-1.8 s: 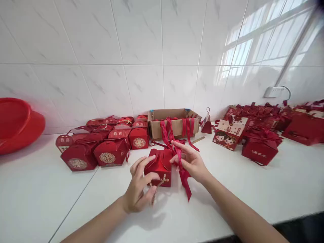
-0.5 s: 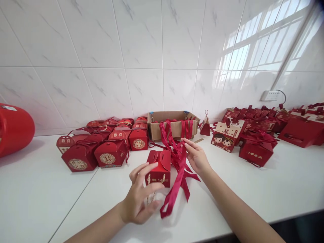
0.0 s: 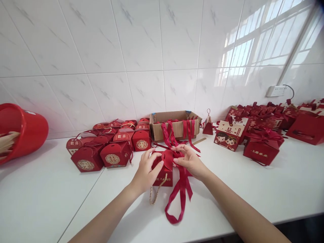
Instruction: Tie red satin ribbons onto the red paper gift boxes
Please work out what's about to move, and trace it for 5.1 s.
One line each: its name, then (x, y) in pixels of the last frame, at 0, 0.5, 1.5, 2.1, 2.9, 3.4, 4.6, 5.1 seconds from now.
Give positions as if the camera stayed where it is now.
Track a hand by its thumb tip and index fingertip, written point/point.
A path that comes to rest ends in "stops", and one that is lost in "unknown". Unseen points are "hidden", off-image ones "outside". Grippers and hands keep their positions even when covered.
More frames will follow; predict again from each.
red gift box with gold rope handle: (163, 170) (167, 175) (169, 179) (169, 179) (170, 179) (170, 179) (176, 184) (176, 185)
red satin ribbon: (178, 192) (181, 194) (183, 196) (183, 196) (184, 197) (184, 191) (195, 198) (195, 198)
left hand: (161, 161)/(163, 158) (160, 170)/(169, 162) (162, 174)/(172, 171) (163, 174)/(171, 173) (163, 174)/(172, 164) (161, 173)/(163, 153) (160, 169)/(162, 157) (161, 171)/(162, 158)
right hand: (175, 159)/(177, 151) (174, 162)/(176, 153) (173, 162)/(174, 154) (171, 162)/(172, 154) (171, 162)/(170, 155) (172, 161)/(170, 160) (171, 163)/(172, 170) (170, 165)/(173, 173)

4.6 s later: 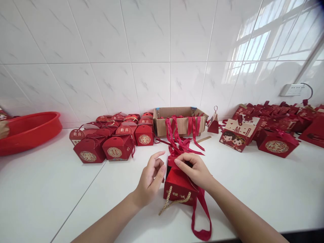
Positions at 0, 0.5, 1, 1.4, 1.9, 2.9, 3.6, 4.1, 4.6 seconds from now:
red gift box with gold rope handle: (180, 184) (180, 185) (180, 185) (178, 181) (172, 181) (158, 182) stops
red satin ribbon: (200, 199) (200, 200) (201, 200) (191, 178) (167, 164) (147, 163) (149, 159) (153, 161) (156, 151)
left hand: (164, 166)/(166, 154) (164, 168)/(166, 155) (164, 160)/(165, 166) (157, 151)/(156, 159) (132, 103)/(135, 115) (85, 95)/(89, 104) (83, 90)/(92, 95) (115, 109)/(107, 100) (117, 112)/(104, 98)
right hand: (176, 160)/(175, 168) (174, 162)/(177, 171) (172, 165)/(172, 172) (179, 151)/(176, 154) (191, 181)/(190, 172) (192, 135)/(211, 139) (204, 131)/(210, 136) (196, 148)/(197, 142) (196, 135)/(198, 135)

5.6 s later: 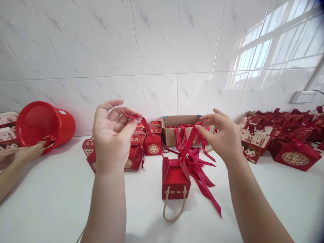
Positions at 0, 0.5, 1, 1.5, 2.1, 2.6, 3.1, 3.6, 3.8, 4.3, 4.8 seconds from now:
red gift box with gold rope handle: (176, 180) (173, 185) (171, 186) (175, 190) (181, 197) (194, 185) (185, 189) (186, 192) (188, 189) (192, 188) (191, 189)
red satin ribbon: (174, 163) (171, 167) (168, 164) (179, 149) (185, 167) (196, 166) (187, 170) (186, 172) (189, 170) (192, 169) (190, 164)
left hand: (139, 122)/(125, 103) (144, 118)/(121, 100) (167, 133)/(138, 95) (175, 130)/(154, 98) (168, 120)/(164, 115) (177, 128)/(174, 127) (173, 123)/(170, 123) (173, 122)/(171, 122) (172, 122)/(170, 121) (182, 126)/(179, 130) (188, 134)/(191, 132)
right hand: (199, 126)/(199, 123) (188, 132)/(187, 120) (166, 143)/(164, 140) (183, 130)/(181, 135) (196, 127)/(193, 125) (210, 124)/(206, 119) (218, 118)/(225, 105) (216, 116)/(219, 109) (221, 115)/(224, 115) (209, 119)/(206, 117) (193, 133)/(183, 130)

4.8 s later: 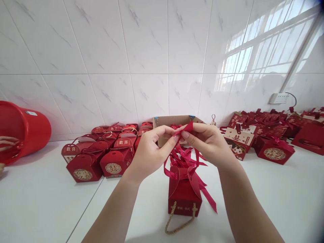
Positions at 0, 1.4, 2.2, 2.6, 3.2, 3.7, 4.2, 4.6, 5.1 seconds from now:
red gift box with gold rope handle: (184, 192) (184, 192) (183, 197) (182, 196) (185, 202) (192, 217) (198, 215) outside outside
red satin ribbon: (182, 169) (183, 174) (182, 176) (180, 175) (184, 182) (190, 197) (194, 182) (197, 195) (194, 202)
left hand: (179, 136)/(182, 134) (133, 175)/(135, 165) (171, 175)/(167, 171) (170, 175)/(167, 171) (173, 180)/(160, 192) (167, 221)/(163, 217) (180, 183)/(185, 180) (187, 210)/(206, 199) (189, 212)/(202, 210)
right hand: (184, 135)/(174, 132) (239, 186)/(234, 179) (188, 178)/(196, 178) (186, 179)/(195, 180) (193, 181)/(200, 179) (216, 201)/(223, 208) (212, 182)/(207, 185) (194, 212)/(197, 211) (199, 215)/(203, 216)

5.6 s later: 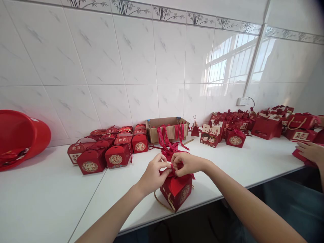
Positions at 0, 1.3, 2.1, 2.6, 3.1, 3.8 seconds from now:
left hand: (170, 169)/(174, 171) (164, 165)/(165, 169) (166, 172)/(168, 173) (165, 168)/(166, 173) (163, 167)/(171, 164) (162, 171)/(173, 162)
right hand: (179, 174)/(181, 173) (192, 177)/(194, 180) (177, 191)/(175, 172) (177, 191)/(175, 172) (176, 193)/(174, 172) (174, 194)/(173, 173)

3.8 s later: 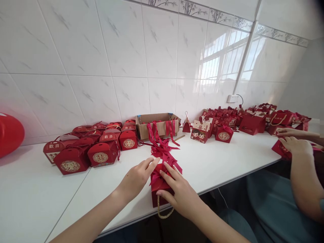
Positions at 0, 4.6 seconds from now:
red gift box with gold rope handle: (163, 189) (232, 142)
red satin ribbon: (160, 171) (228, 132)
left hand: (148, 169)/(160, 160) (114, 152)/(88, 148)
right hand: (158, 193)/(160, 170) (189, 134)/(189, 131)

